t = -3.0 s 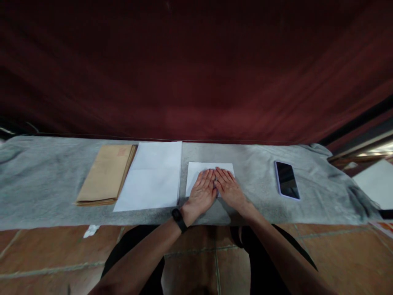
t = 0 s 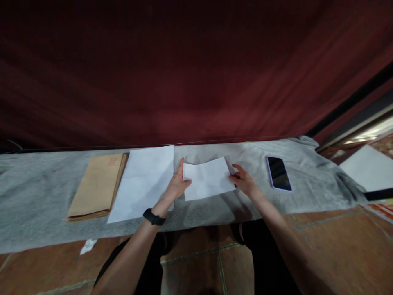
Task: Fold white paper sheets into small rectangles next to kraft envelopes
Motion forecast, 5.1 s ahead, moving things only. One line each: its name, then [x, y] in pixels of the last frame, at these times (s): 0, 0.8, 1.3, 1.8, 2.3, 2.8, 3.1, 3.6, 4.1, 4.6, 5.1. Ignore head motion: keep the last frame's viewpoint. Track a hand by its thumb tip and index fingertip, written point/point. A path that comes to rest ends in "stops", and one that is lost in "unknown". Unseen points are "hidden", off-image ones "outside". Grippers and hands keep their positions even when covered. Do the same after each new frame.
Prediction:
left hand: [190, 179]/[183, 159] [200, 184]/[200, 171] [208, 193]/[206, 178] [210, 193]/[207, 179] [208, 189]/[207, 177] [204, 179]/[203, 167] [205, 179]/[203, 167] [201, 179]/[201, 166] [199, 179]/[193, 167] [197, 179]/[190, 166] [209, 186]/[205, 172]

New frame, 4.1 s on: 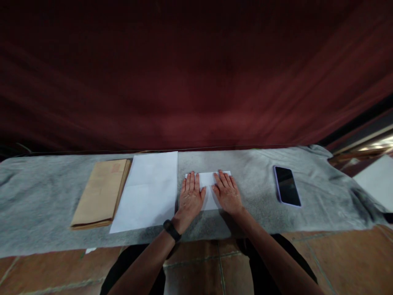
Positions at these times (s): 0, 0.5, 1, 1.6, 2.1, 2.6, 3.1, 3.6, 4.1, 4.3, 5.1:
left hand: [203, 189]/[197, 176] [200, 189]/[194, 175] [213, 197]/[210, 182] [206, 197]/[208, 182] [199, 189]/[197, 175] [210, 197]/[211, 183] [217, 217]/[219, 202] [222, 234]/[223, 209] [212, 218]/[201, 195] [211, 217]/[197, 194] [208, 212]/[197, 191]
right hand: [214, 187]/[215, 175] [219, 187]/[221, 174] [222, 185]/[223, 173] [208, 192]/[208, 178] [211, 190]/[212, 177] [213, 189]/[211, 178] [210, 196]/[203, 190] [208, 189]/[204, 179] [218, 186]/[218, 173] [224, 185]/[227, 172] [230, 185]/[229, 186]

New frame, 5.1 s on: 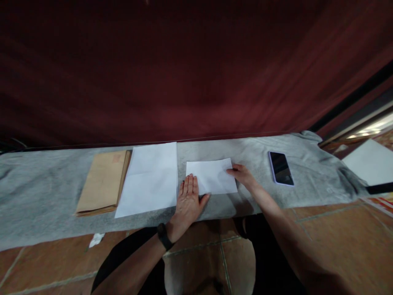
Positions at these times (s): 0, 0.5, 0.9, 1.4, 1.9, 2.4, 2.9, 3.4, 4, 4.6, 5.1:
folded white paper sheet: [211, 176] [211, 168] [214, 174] stops
left hand: [207, 195]/[197, 176] [204, 190]/[215, 176] [200, 194]/[218, 188] [204, 188]/[207, 186] [199, 176]/[198, 182] [199, 177]/[197, 179] [199, 173]/[196, 176] [199, 173]/[196, 176] [199, 173]/[196, 174] [217, 190]/[212, 173] [218, 202]/[210, 181]
right hand: [227, 170]/[227, 171] [225, 178]/[224, 175] [239, 173]/[235, 170] [232, 187]/[227, 187] [228, 174]/[230, 182] [227, 173]/[227, 177] [226, 172]/[227, 174] [226, 172]/[227, 175] [212, 179]/[210, 167] [211, 190]/[204, 177] [220, 185]/[220, 172]

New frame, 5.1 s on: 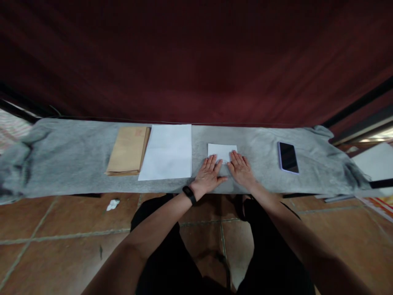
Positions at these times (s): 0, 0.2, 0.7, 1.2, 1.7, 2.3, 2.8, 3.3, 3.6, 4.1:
left hand: [227, 179]/[221, 161] [227, 178]/[220, 161] [224, 177]/[219, 161] [217, 168]/[212, 156] [223, 159]/[221, 148] [220, 159]/[219, 148] [224, 160]/[221, 149] [217, 160]/[212, 149] [216, 162]/[215, 150] [223, 170]/[223, 157]
right hand: [229, 165]/[230, 154] [233, 165]/[235, 155] [219, 165]/[219, 154] [228, 164]/[230, 152] [231, 162]/[230, 152] [222, 158]/[221, 149] [229, 158]/[228, 148] [235, 157]/[236, 146] [223, 162]/[221, 150] [225, 165]/[223, 154]

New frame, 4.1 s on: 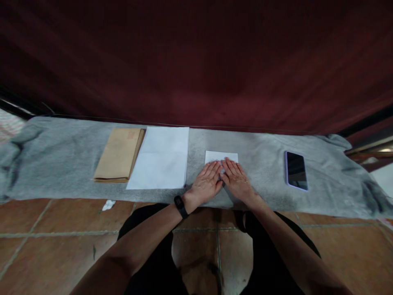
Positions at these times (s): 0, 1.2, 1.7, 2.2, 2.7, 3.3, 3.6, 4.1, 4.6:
folded white paper sheet: [222, 163] [222, 163] [223, 163] [223, 163] [229, 147] [223, 167] stops
left hand: [221, 182]/[221, 166] [218, 174]/[218, 161] [220, 167]/[216, 154] [221, 168]/[217, 154] [224, 169]/[230, 152] [217, 178]/[223, 171] [223, 178]/[224, 166] [222, 174]/[215, 159] [221, 176]/[213, 160]
right hand: [223, 176]/[222, 163] [223, 172]/[220, 160] [230, 165]/[229, 155] [233, 160]/[231, 151] [239, 149]/[237, 148] [241, 177]/[232, 174] [228, 171]/[223, 161] [226, 173]/[226, 161] [234, 170]/[237, 159]

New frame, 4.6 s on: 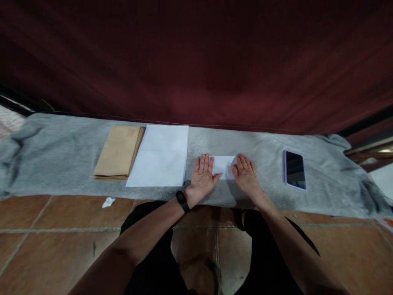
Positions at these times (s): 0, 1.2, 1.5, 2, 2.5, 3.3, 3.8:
folded white paper sheet: [222, 167] [221, 167] [221, 167] [220, 167] [221, 167] [222, 167] [217, 161]
left hand: [220, 174]/[212, 159] [221, 183]/[224, 170] [216, 176]/[216, 164] [214, 172]/[214, 158] [211, 171]/[209, 156] [208, 160]/[206, 145] [204, 161]/[200, 147]
right hand: [233, 168]/[236, 158] [231, 165]/[229, 155] [232, 164]/[228, 155] [223, 172]/[224, 159] [233, 164]/[230, 155] [232, 164]/[229, 161] [231, 160]/[228, 152]

